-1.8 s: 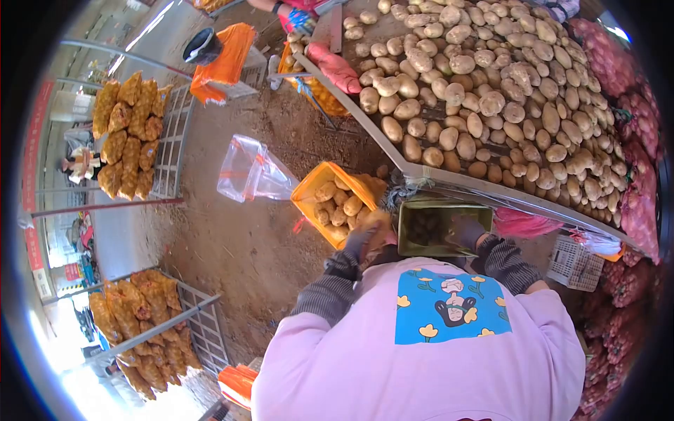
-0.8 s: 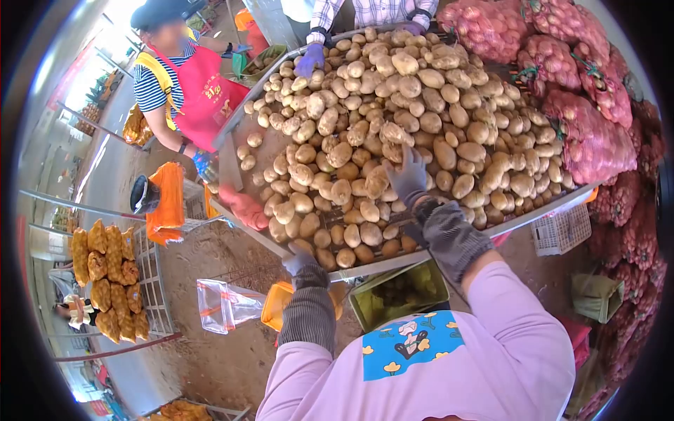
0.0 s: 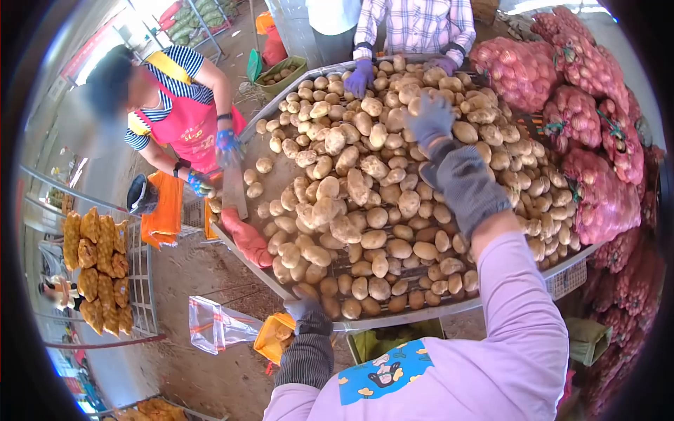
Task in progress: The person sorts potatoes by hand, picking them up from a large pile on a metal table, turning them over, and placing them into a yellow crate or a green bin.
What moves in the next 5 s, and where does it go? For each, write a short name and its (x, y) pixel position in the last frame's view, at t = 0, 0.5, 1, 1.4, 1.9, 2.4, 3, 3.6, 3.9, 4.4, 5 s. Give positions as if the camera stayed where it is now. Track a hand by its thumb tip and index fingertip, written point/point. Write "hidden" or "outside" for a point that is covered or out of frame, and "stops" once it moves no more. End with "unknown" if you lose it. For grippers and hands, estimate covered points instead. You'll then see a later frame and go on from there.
large rough elongated potato: hidden hidden hidden hidden (409, 236) (388, 263) stops
right hand: (402, 114)/(419, 98) (351, 187)/(361, 174) (410, 162)/(422, 150) (393, 199)/(405, 190) (412, 222)/(398, 223) (420, 188)/(425, 173) (416, 214)/(412, 193) (410, 270)/(408, 256) (410, 202)/(406, 191) (406, 154)/(421, 142) (400, 190)/(401, 180)

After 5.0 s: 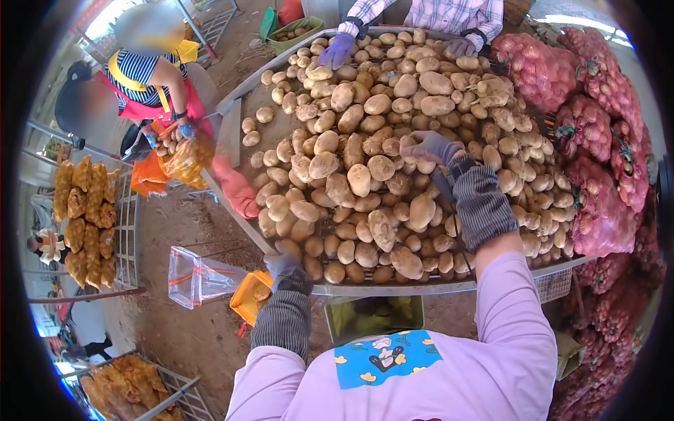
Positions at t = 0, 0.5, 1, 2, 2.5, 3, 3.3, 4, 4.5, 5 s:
rough brown potato: hidden hidden hidden (330, 192) (327, 212) (325, 238) (336, 184) (330, 282) (312, 301) (311, 337)
left hand: (279, 239)/(274, 257) (279, 242)/(274, 257) (271, 238)/(270, 252) (260, 232)/(264, 246) (262, 233)/(266, 246) (263, 233)/(266, 246) (262, 233)/(265, 246) (262, 234)/(266, 246) (276, 267)/(282, 268) (294, 318)/(311, 314)
right hand: (404, 154)/(405, 145) (392, 278)/(378, 261) (342, 284)/(339, 274) (309, 179)/(318, 163) (335, 230)/(321, 211) (339, 247)/(325, 221) (341, 200)/(342, 169) (343, 295)/(330, 266) (317, 318)/(319, 287) (372, 234)/(380, 208)

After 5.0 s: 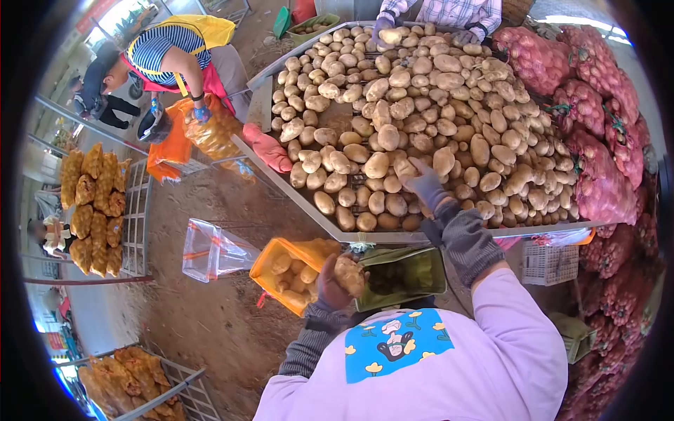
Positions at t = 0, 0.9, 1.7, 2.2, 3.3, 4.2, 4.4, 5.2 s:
rough brown potato: (350, 276) (377, 282) (401, 273) (414, 261) (290, 303) hidden hidden hidden
long tan potato: (443, 162) (441, 158) (471, 147) (415, 233) (285, 281) hidden hidden hidden
smooth oval potato: hidden hidden hidden hidden (392, 145) (392, 145) (392, 145) (357, 214)
smooth oblong potato: hidden hidden hidden hidden hidden (396, 159) (410, 168) (377, 226)
left hand: (332, 257)/(348, 254) (366, 258)/(380, 262) (384, 248)/(397, 253) (401, 229)/(424, 234) (271, 288)/(287, 275) (408, 166)/(378, 148) (419, 180)/(395, 158) (379, 219)/(378, 212)
right hand: (403, 179)/(408, 159) (437, 166)/(448, 152) (476, 156)/(479, 138) (439, 225)/(428, 211) (387, 275)/(385, 263) (426, 236)/(425, 229) (435, 231)/(433, 225) (415, 140)/(419, 126)

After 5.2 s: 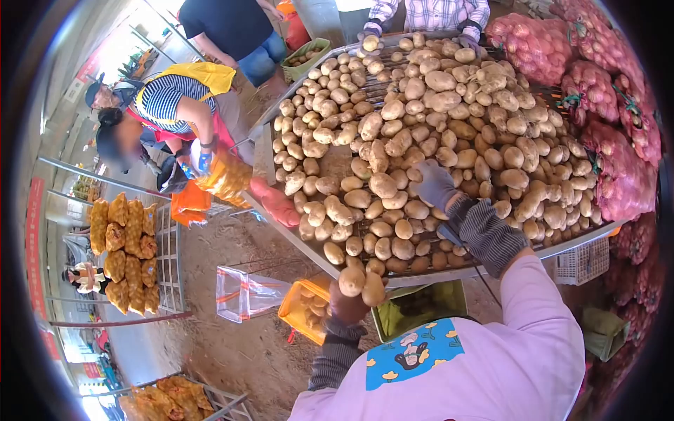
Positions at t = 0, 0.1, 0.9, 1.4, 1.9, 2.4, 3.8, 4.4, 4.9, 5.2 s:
smooth oval potato: (352, 280) (357, 287) (358, 283) (352, 321) (320, 333) hidden hidden hidden hidden hidden
smooth oblong potato: (373, 288) (378, 297) (382, 299) (364, 343) hidden hidden hidden hidden hidden hidden
long knobby potato: hidden (402, 186) (392, 222) (382, 315) hidden hidden hidden hidden hidden hidden
large smooth pale potato: hidden hidden hidden hidden hidden hidden (530, 155) (481, 250) (397, 298) (354, 321)
left hand: (371, 285)/(375, 273) (386, 295)/(380, 281) (329, 284)/(371, 268) (328, 322)/(364, 307) (302, 318)/(312, 314) (334, 293)/(324, 285) (395, 267)/(388, 256) (478, 271)/(464, 230) (409, 315)/(392, 290) (356, 334)/(354, 312)
right hand: (412, 183)/(415, 165) (402, 187)/(402, 170) (408, 223)/(390, 202) (387, 332)/(378, 302) (403, 331)/(405, 314) (494, 221)/(513, 213) (518, 162)/(535, 141) (494, 236)/(475, 250) (400, 276)/(406, 281) (368, 288)/(373, 298)

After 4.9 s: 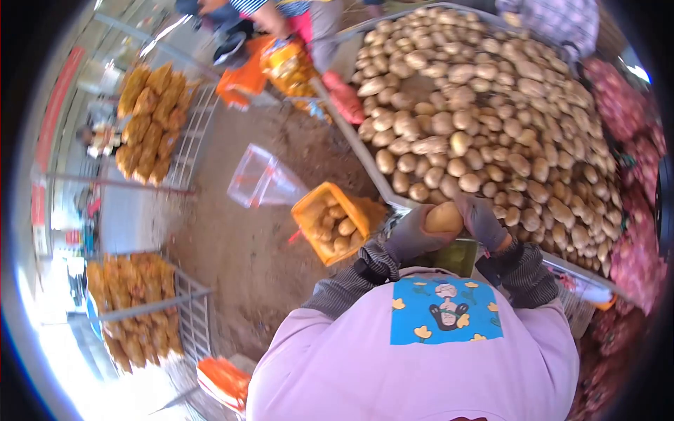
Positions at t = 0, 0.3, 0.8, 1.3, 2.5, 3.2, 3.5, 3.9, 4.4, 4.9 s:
large smooth pale potato: (442, 219) (387, 228) (306, 214) hidden hidden hidden hidden hidden hidden hidden
yellowish oval potato: hidden hidden hidden hidden hidden hidden (469, 168) (493, 182) (434, 247) hidden
left hand: (450, 239)/(439, 211) (387, 241)/(387, 222) (319, 218)/(309, 215) (313, 221)/(311, 216) (397, 168)/(396, 154) (459, 157)/(453, 120) (476, 170)/(471, 143) (488, 179)/(493, 177) (431, 243)/(439, 236) (447, 190)/(443, 179)
right hand: (455, 198)/(454, 209) (413, 202)/(411, 216) (456, 200)/(462, 190) (459, 203)/(465, 191) (454, 202)/(464, 193) (492, 190)/(502, 177) (515, 163)/(521, 150) (512, 163)/(507, 161) (495, 193)/(498, 184) (466, 244)/(463, 237)

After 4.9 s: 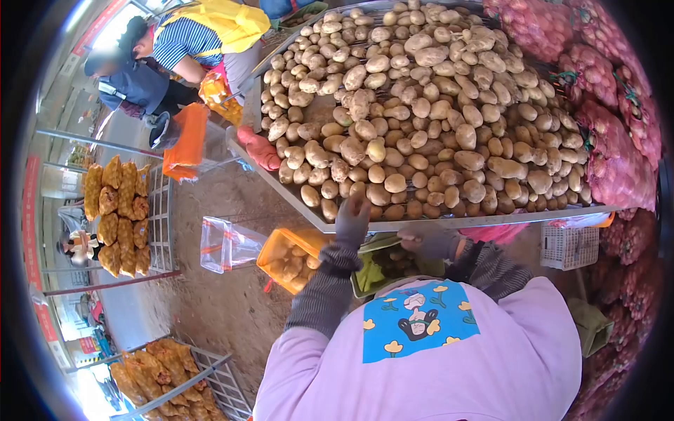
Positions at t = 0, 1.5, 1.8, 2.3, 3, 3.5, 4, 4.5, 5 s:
small lumpy potato: hidden hidden (406, 202) (399, 192) (384, 262) hidden hidden hidden hidden
small brown potato: hidden hidden hidden hidden (418, 133) (383, 238) hidden hidden hidden
plump tan potato: hidden hidden hidden hidden (349, 144) (349, 144) (348, 144) (301, 115) (296, 113)
left hand: (368, 202)/(362, 193) (381, 231)/(381, 224) (419, 209)/(416, 197) (389, 195)/(390, 186) (382, 254)/(384, 251) (307, 218)/(307, 218) (295, 193)/(300, 208) stops
right hand: (406, 246)/(404, 239) (434, 199)/(438, 182) (444, 208)/(444, 191) (440, 159)/(440, 152) (418, 141)/(414, 135) (387, 247)/(374, 239) (355, 157)/(355, 131) (309, 111)/(307, 97) (339, 110)/(338, 90)

